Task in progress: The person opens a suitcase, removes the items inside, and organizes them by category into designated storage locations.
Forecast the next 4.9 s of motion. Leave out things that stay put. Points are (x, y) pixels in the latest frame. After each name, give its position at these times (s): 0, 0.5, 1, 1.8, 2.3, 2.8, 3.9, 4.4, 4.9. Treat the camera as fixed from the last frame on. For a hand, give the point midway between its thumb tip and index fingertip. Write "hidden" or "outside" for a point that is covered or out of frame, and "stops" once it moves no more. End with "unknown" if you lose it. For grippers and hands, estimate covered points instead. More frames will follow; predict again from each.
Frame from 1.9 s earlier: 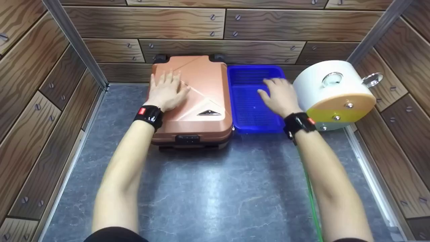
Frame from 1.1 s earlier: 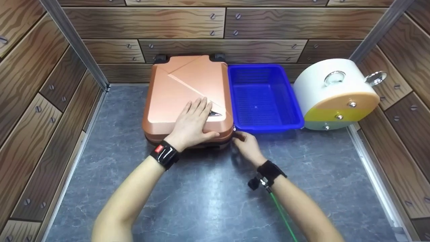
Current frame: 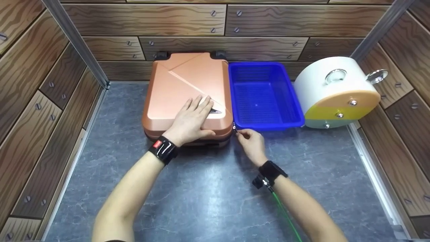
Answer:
right hand: (243, 136) (243, 141) (239, 145) (237, 147) (236, 147) (235, 148) (190, 153) (187, 155) (212, 123)

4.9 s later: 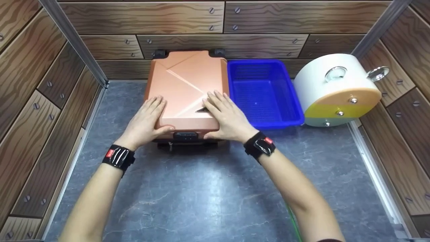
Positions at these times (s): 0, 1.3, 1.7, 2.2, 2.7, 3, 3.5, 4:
left hand: (178, 118) (179, 149) (175, 149) (162, 147) (150, 142) (147, 136) (148, 119) (150, 111)

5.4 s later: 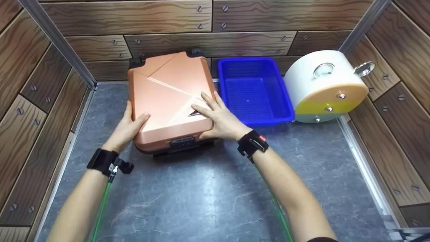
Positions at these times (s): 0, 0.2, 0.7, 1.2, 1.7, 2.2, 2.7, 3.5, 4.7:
rose-gold hard-shell suitcase: (173, 101) (169, 103) (161, 109) (162, 108) (164, 106) (163, 105) (158, 96) (163, 94) (165, 94)
left hand: (146, 110) (145, 115) (143, 125) (130, 94) (130, 94) (128, 97) (134, 109) (150, 109) (193, 138)
right hand: (203, 126) (203, 125) (206, 119) (208, 117) (169, 149) (168, 148) (199, 120) (211, 109) (211, 110)

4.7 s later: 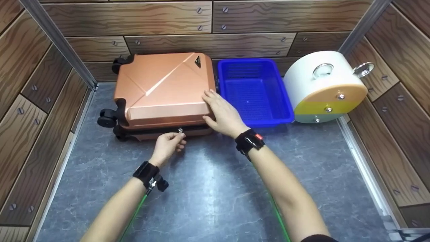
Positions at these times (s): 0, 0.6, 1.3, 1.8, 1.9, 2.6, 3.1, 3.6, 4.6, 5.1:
rose-gold hard-shell suitcase: (165, 94) (165, 94) (166, 94) (166, 94) (166, 94) (166, 94) (166, 94) (167, 94) (160, 100) (158, 102)
left hand: (192, 138) (184, 137) (154, 139) (132, 138) (130, 137) (123, 128) (101, 116) (147, 98) (156, 115) (156, 117)
right hand: (210, 110) (197, 111) unknown

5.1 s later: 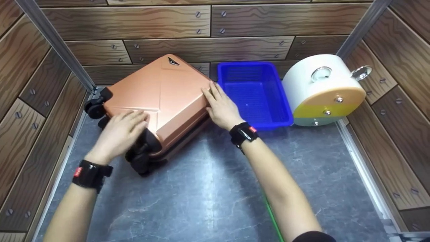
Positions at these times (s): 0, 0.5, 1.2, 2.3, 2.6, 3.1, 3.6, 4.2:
rose-gold hard-shell suitcase: (157, 106) (159, 106) (159, 105) (170, 101) stops
left hand: (155, 121) (120, 98) (123, 104) (151, 120) (159, 120) (160, 119) (193, 146) (196, 149)
right hand: (211, 102) (180, 133) (183, 133) (210, 108) (215, 104) (203, 106) (203, 108) (199, 109)

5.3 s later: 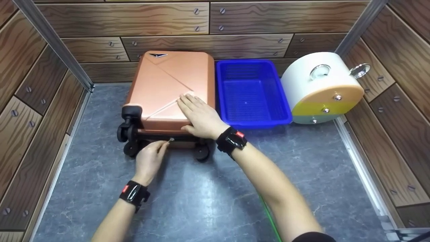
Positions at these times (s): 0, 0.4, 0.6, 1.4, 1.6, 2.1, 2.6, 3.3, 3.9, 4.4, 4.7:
rose-gold hard-shell suitcase: (171, 97) (172, 97) (172, 97) (174, 96) (175, 96) (176, 96) (175, 96) (174, 96) (174, 94) (170, 92) (167, 89)
left hand: (176, 145) (150, 145) (143, 146) (135, 123) (135, 121) (133, 115) (158, 115) (170, 117) (169, 116) (172, 121) (163, 117)

